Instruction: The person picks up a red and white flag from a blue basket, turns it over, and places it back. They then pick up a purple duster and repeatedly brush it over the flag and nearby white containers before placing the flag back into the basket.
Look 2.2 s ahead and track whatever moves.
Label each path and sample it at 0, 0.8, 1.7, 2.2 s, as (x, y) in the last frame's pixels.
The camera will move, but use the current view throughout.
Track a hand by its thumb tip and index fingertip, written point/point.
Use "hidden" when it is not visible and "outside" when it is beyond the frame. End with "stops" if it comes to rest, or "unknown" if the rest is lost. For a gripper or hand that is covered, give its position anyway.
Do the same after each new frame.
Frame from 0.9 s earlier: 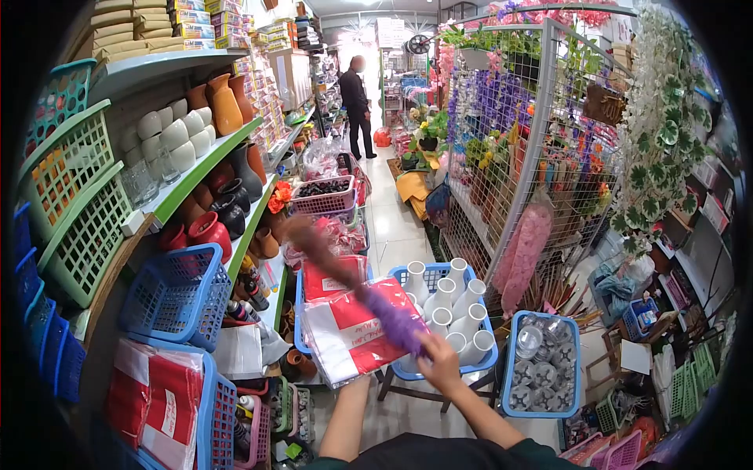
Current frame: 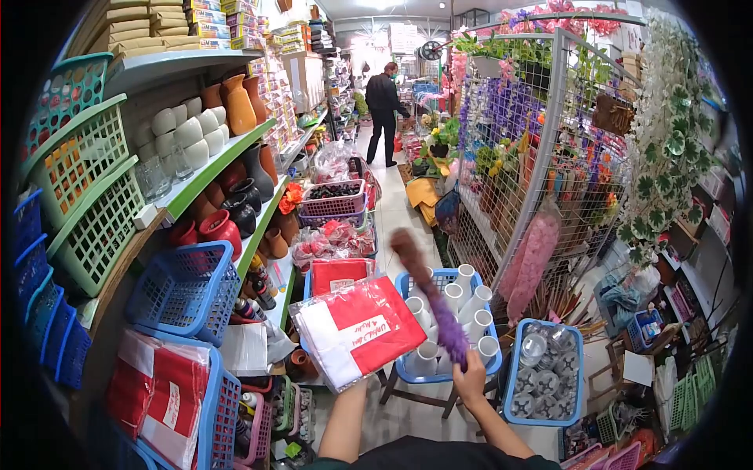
packaged red and white flag: (358, 331) (364, 325) (373, 335) (365, 334)
purple and brown feather duster: (438, 305) (360, 373) (449, 298) (452, 298)
right hand: (456, 366)/(460, 347) (441, 390)/(431, 373) (460, 340)/(469, 322) (429, 335)/(427, 323)

